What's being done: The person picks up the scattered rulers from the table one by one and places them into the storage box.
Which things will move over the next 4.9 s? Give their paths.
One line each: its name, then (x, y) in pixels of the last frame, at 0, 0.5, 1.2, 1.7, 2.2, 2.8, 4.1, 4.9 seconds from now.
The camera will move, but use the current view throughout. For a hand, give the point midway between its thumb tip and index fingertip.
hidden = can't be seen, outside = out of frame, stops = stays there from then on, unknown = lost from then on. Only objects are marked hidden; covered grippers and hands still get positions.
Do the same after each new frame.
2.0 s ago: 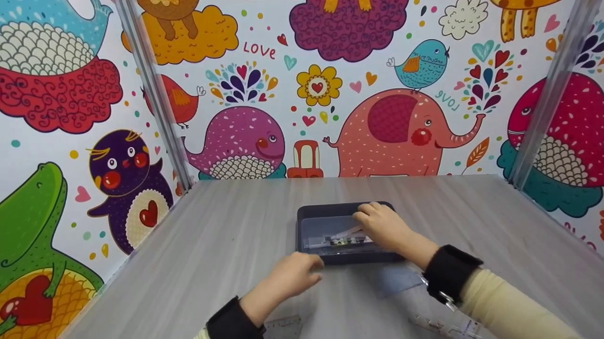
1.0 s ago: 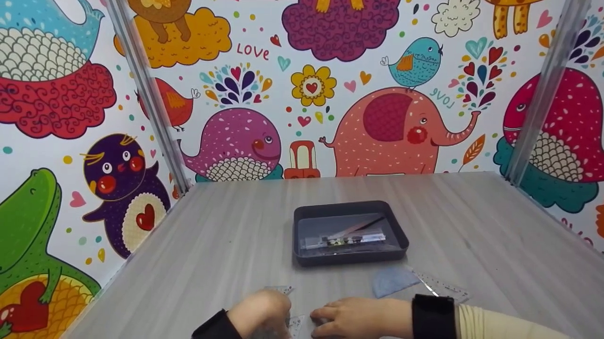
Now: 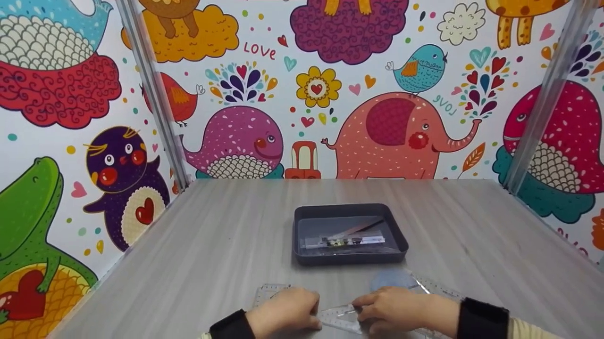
narrow clear triangle ruler: (345, 318) (352, 313) (351, 315) (348, 314) (349, 314) (351, 308) (352, 237) (351, 239)
left hand: (316, 324) (326, 322) stops
right hand: (365, 330) (374, 319) (371, 318) (372, 322) (373, 325) (369, 319) (360, 241) (367, 247)

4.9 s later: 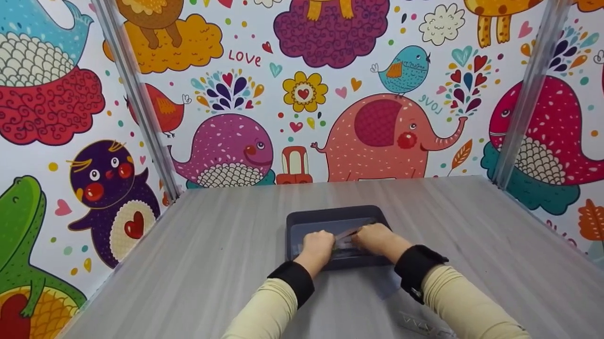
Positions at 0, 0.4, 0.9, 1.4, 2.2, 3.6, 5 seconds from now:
narrow clear triangle ruler: (343, 243) (346, 244) (331, 247) stops
clear straight ruler with black print: (428, 328) (428, 328) (428, 328) (428, 328) (397, 309) (334, 308) (335, 300)
blue protractor: (390, 279) (390, 279) (390, 279) (390, 279) (383, 279) (336, 281) (338, 286)
clear triangle ruler with black markings: (422, 287) (422, 287) (422, 287) (422, 287) (414, 281) (375, 276) (375, 280)
left hand: (328, 250) (328, 250) (332, 281) (324, 299) (329, 302) (326, 315) (325, 306)
right hand: (360, 250) (360, 245) (381, 267) (433, 324) (411, 314) (344, 311) (347, 302)

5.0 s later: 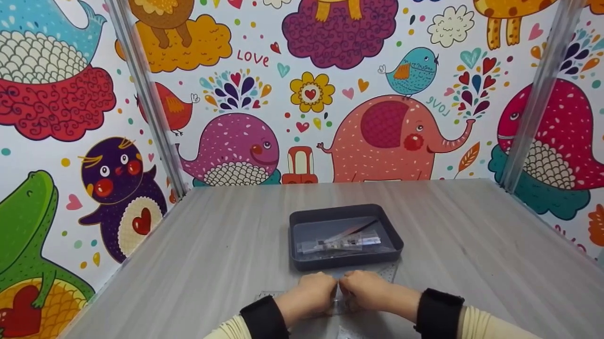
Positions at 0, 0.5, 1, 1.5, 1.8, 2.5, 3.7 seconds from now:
clear straight ruler with black print: (340, 299) (342, 293) (342, 242) stops
left hand: (329, 306) (330, 294) (328, 241) (326, 239) (325, 245) (327, 255) (336, 335)
right hand: (350, 302) (352, 291) (351, 236) (348, 237) (349, 242) (351, 242) (363, 332)

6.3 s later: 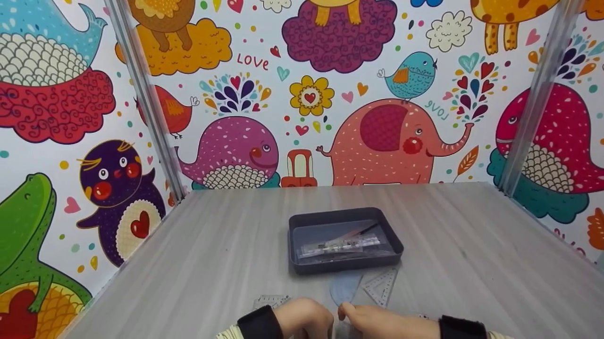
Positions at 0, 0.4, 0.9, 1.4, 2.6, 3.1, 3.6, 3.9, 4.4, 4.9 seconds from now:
clear plastic set square: (343, 329) (348, 327) (366, 273) (347, 216) (345, 239) (353, 240) stops
right hand: (345, 331) (354, 327) (364, 263) (351, 217) (351, 247) (369, 228) (378, 263) (371, 283) (366, 297) (358, 294)

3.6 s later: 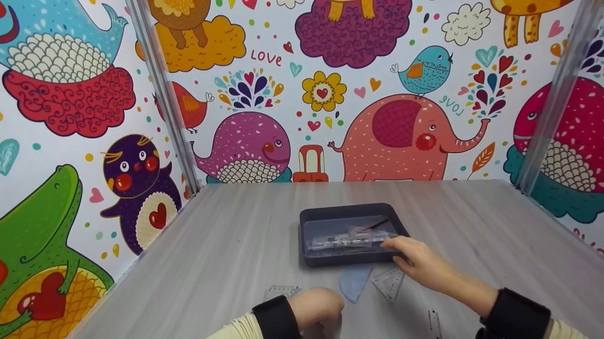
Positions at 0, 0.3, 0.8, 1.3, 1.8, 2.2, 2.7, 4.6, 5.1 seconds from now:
blue protractor: (355, 282) (357, 281) (360, 280) (360, 280) (359, 279) (358, 279) (356, 278) (351, 228) (353, 232)
right hand: (387, 257) (380, 277) (375, 290) (367, 287) (368, 283) (366, 285) (360, 296) (358, 246) (357, 235)

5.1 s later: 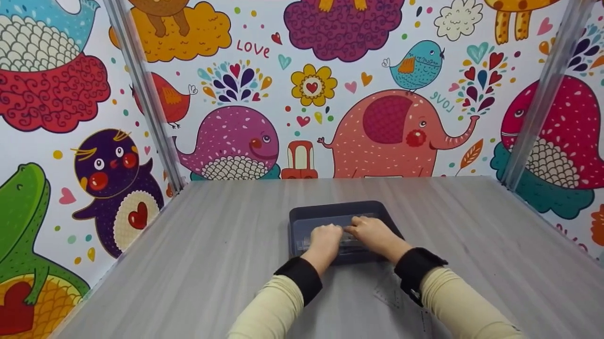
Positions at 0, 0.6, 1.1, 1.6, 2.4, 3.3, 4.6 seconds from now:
blue protractor: (346, 234) (344, 234) (331, 232) stops
clear triangle ruler with black markings: (389, 291) (389, 291) (389, 291) (389, 291) (388, 292) (397, 280) (405, 277)
pale lilac straight ruler: (427, 323) (427, 323) (427, 323) (427, 324) (412, 323) (340, 309) (343, 300)
left hand: (335, 239) (331, 246) (323, 246) (308, 261) (311, 268) (323, 290) (319, 302)
right hand: (348, 235) (349, 243) (364, 239) (411, 308) (403, 324) (366, 308) (367, 303)

